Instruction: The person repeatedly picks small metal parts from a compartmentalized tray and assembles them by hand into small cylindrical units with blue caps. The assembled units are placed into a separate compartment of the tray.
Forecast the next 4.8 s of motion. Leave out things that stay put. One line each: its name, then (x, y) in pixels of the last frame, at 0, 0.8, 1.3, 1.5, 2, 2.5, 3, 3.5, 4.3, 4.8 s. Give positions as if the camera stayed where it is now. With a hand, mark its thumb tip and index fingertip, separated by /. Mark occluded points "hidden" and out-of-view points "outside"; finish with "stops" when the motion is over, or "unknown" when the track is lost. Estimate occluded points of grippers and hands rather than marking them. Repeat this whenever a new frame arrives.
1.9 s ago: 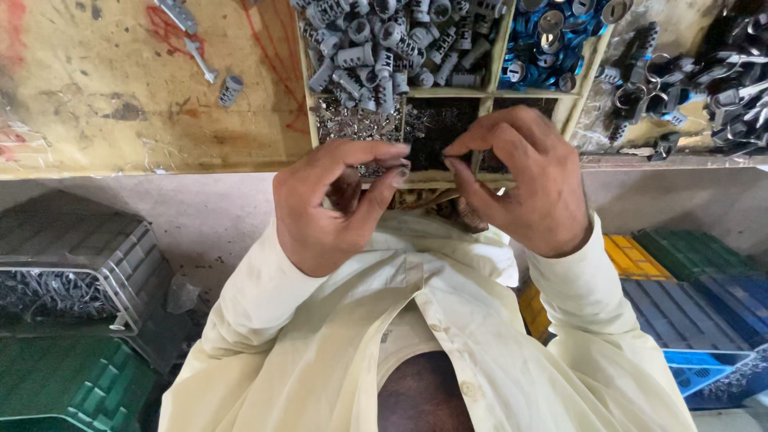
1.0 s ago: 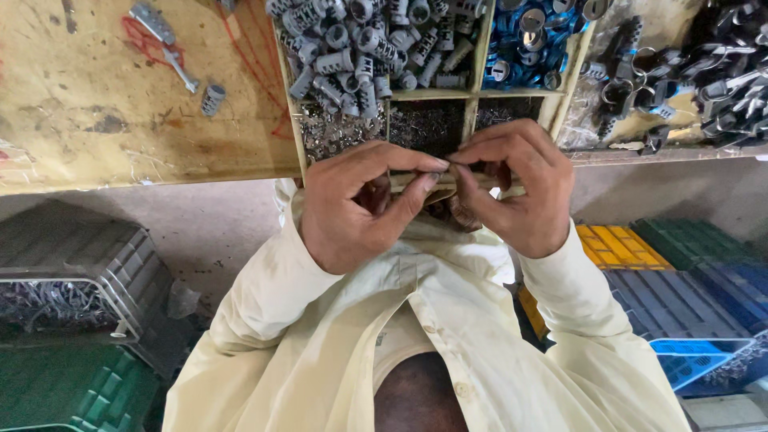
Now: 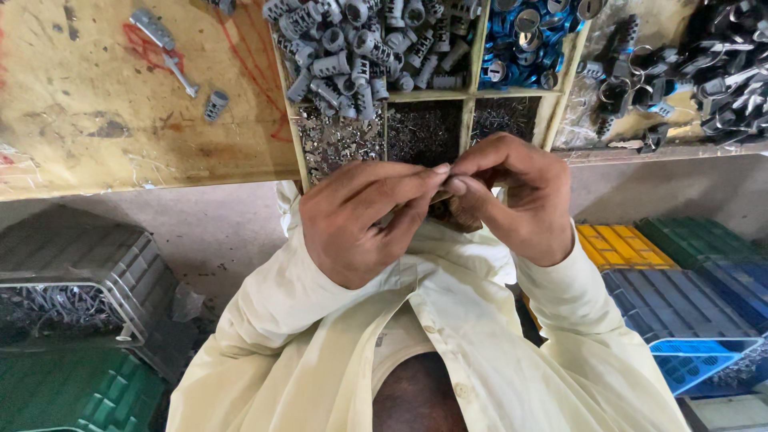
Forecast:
small metal lock wafer and spring assembly: (448, 179) (442, 179) (445, 179) (448, 182) (447, 188) (439, 188) (454, 191) (474, 197) (467, 177) (409, 224)
left hand: (428, 192)/(438, 171) (430, 193)/(428, 169) (431, 188)/(434, 164) (431, 193)/(435, 169) (429, 197)/(432, 177) (427, 199)/(426, 177) (443, 200)/(445, 182) (460, 206)/(460, 199) (451, 187)/(459, 173) (401, 237)/(406, 223)
right hand: (457, 183)/(457, 175) (454, 190)/(456, 175) (460, 182)/(461, 175) (458, 186)/(463, 179) (458, 187)/(464, 183) (457, 186)/(475, 180) (496, 153)/(506, 145) (529, 150)/(530, 148) (475, 184)/(493, 188) (426, 241)/(427, 225)

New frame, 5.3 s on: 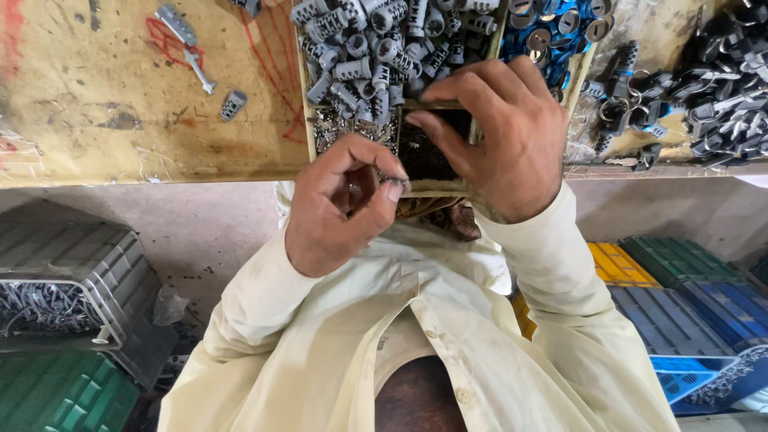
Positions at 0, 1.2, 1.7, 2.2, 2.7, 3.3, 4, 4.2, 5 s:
small metal lock wafer and spring assembly: (400, 184) (445, 202) hidden hidden hidden hidden hidden hidden hidden
grey slotted lock cylinder: hidden (456, 204) (445, 192) (461, 228) (461, 192) (475, 186) (512, 217) (513, 213) hidden
blue lock cap: hidden hidden hidden hidden (532, 98) (477, 192) (519, 221) (520, 217) hidden
black-headed keys on a ring: hidden hidden hidden hidden hidden (638, 111) (652, 116) (695, 156) (452, 211)
left hand: (394, 193)/(393, 176) (440, 216)/(425, 204) (435, 208)/(415, 190) (441, 242)/(466, 207) (449, 212)/(460, 172) (457, 202)/(472, 169) (500, 231)/(522, 203) (503, 228)/(522, 202) (444, 235)/(449, 222)
right hand: (420, 121)/(439, 98) (467, 207)/(471, 192) (459, 192)/(464, 190) (453, 237)/(470, 243) (548, 107)/(552, 93) (494, 197)/(500, 184) (647, 139)/(682, 124) (685, 176)/(713, 157) (465, 246)/(490, 217)

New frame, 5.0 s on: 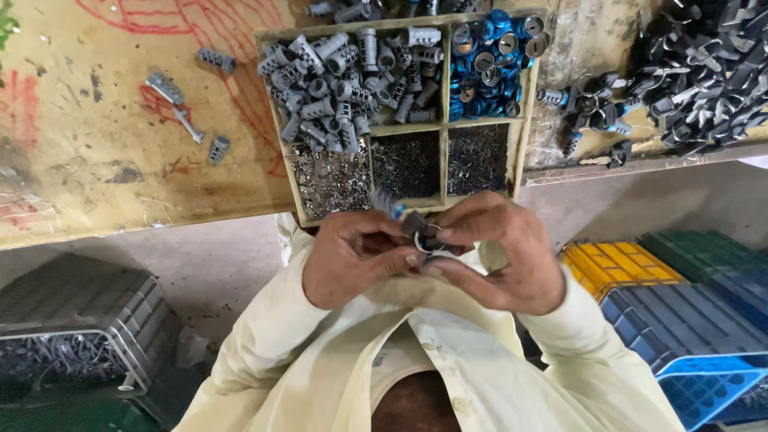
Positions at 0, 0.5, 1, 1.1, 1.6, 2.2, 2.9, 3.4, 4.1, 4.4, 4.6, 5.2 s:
black-headed keys on a ring: (420, 230) (586, 113) stops
small metal lock wafer and spring assembly: hidden hidden (354, 218) (352, 225) (345, 237) (414, 229) (434, 208) (433, 220) (421, 214) (422, 220) (434, 221) (454, 205)
left hand: (413, 254)/(419, 242) (341, 207)/(335, 193) (346, 224)/(335, 210) (349, 231)/(339, 220) (336, 249)/(329, 236) (394, 242)/(394, 222) (415, 221)/(426, 199) (416, 225)/(423, 211) (409, 229)/(406, 209) (413, 232)/(415, 216) (421, 233)/(423, 219) (439, 208)/(456, 211)
right hand: (428, 263)/(444, 234) (393, 191)/(391, 173) (406, 205)/(412, 192) (404, 208)/(411, 197) (408, 218)/(410, 205) (432, 234)/(434, 221) (451, 214)/(448, 209) (450, 225)/(446, 218) (441, 209)/(455, 194) (469, 173)/(476, 167) (484, 184)/(486, 174) (466, 211)/(480, 214)

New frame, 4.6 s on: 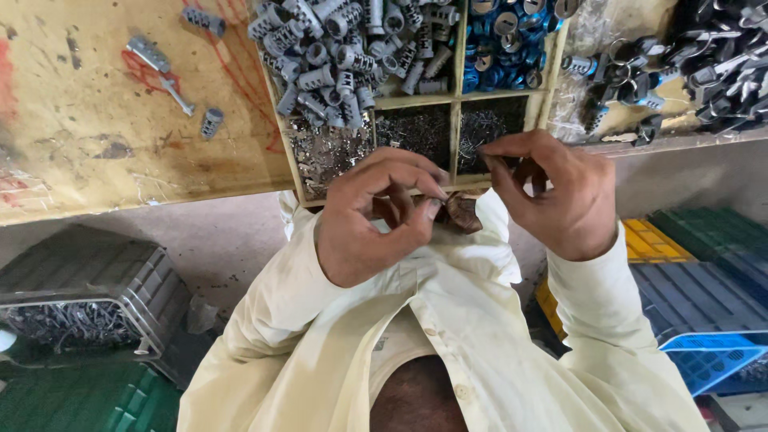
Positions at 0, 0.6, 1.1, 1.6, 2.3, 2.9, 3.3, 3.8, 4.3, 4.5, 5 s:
small metal lock wafer and spring assembly: (442, 200) (464, 182) (435, 206) (357, 217) (379, 194) (404, 190) hidden hidden hidden hidden hidden
grey slotted lock cylinder: hidden hidden hidden hidden (422, 143) (413, 191) (450, 211) (414, 192) (445, 192) (437, 189) (440, 238)
blue lock cap: hidden hidden hidden hidden hidden hidden hidden (499, 67) (461, 178) (450, 178) (445, 246)
left hand: (427, 213)/(430, 198) (447, 185)/(465, 188) (424, 217)/(426, 201) (359, 229)/(353, 212) (366, 208)/(356, 192) (407, 209)/(388, 190) (434, 231)/(434, 201) (406, 220)/(409, 201) (437, 210)/(454, 171) (425, 211)/(433, 170) (434, 263)/(445, 239)
right hand: (498, 158)/(501, 146) (477, 188)/(493, 192) (439, 208)/(451, 209) (381, 223)/(377, 220) (423, 146)/(434, 122) (434, 193)/(426, 185) (430, 214)/(452, 196) (491, 76)/(511, 71) (464, 188)/(488, 165) (466, 187)/(478, 172) (460, 241)/(465, 227)

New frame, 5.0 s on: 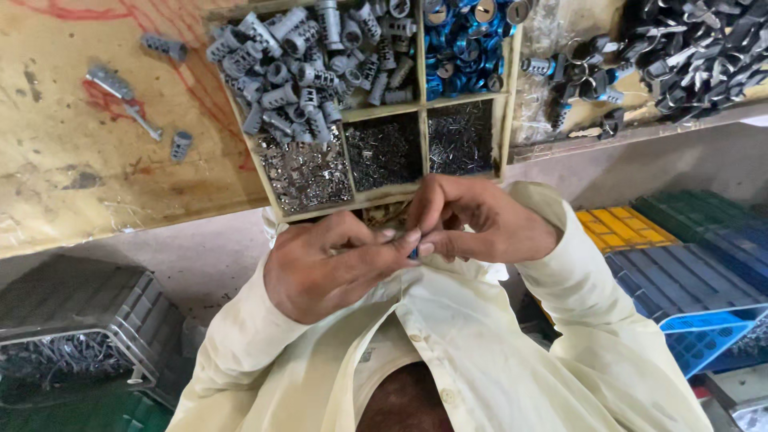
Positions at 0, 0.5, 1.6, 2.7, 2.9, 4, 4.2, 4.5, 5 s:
grey slotted lock cylinder: (408, 245) (438, 227) (434, 239) hidden hidden hidden hidden hidden hidden
blue lock cap: (414, 252) (446, 230) (442, 239) hidden hidden hidden hidden hidden hidden
bunch of black keys with blue-capped cylinders: (587, 78) (579, 73) (447, 169) (550, 76) stops
small metal lock wafer and spring assembly: hidden hidden hidden hidden (332, 182) (395, 205) (380, 189) (390, 198) (390, 212)
left hand: (404, 270)/(410, 246) (432, 243)/(442, 213) (430, 241)/(444, 223) (323, 235)/(300, 227) (328, 199)/(316, 192) (376, 211)/(385, 191) (365, 207)/(367, 180) (375, 210)/(376, 188) (373, 219)/(380, 201)
right hand: (430, 245)/(432, 231) (627, 65)/(631, 49) (467, 240)/(490, 217) (387, 186)/(387, 168) (396, 181)/(389, 165) (412, 213)/(419, 163) (408, 182)/(421, 145) (405, 204)/(421, 143) (407, 215)/(417, 155)

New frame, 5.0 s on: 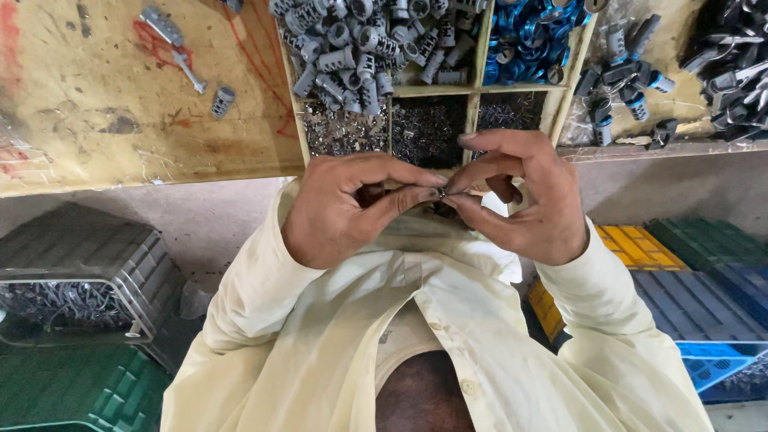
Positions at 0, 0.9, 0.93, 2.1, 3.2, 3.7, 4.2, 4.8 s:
small metal lock wafer and spring assembly: (442, 192) (448, 184) (448, 184) (455, 192) (443, 186) (450, 218) (460, 196) (479, 192)
left hand: (424, 197)/(434, 179) (432, 189)/(438, 171) (431, 191)/(436, 172) (435, 196)/(442, 183) (426, 200)/(433, 178) (441, 225)/(450, 208) (444, 207)/(447, 190) (468, 202)/(470, 181)
right hand: (455, 198)/(481, 136) (457, 193)/(467, 181) (457, 194)/(467, 182) (467, 195)/(468, 188) (455, 193)/(468, 179) (481, 168)/(508, 150) (499, 152)/(499, 143) (516, 156)/(528, 148)

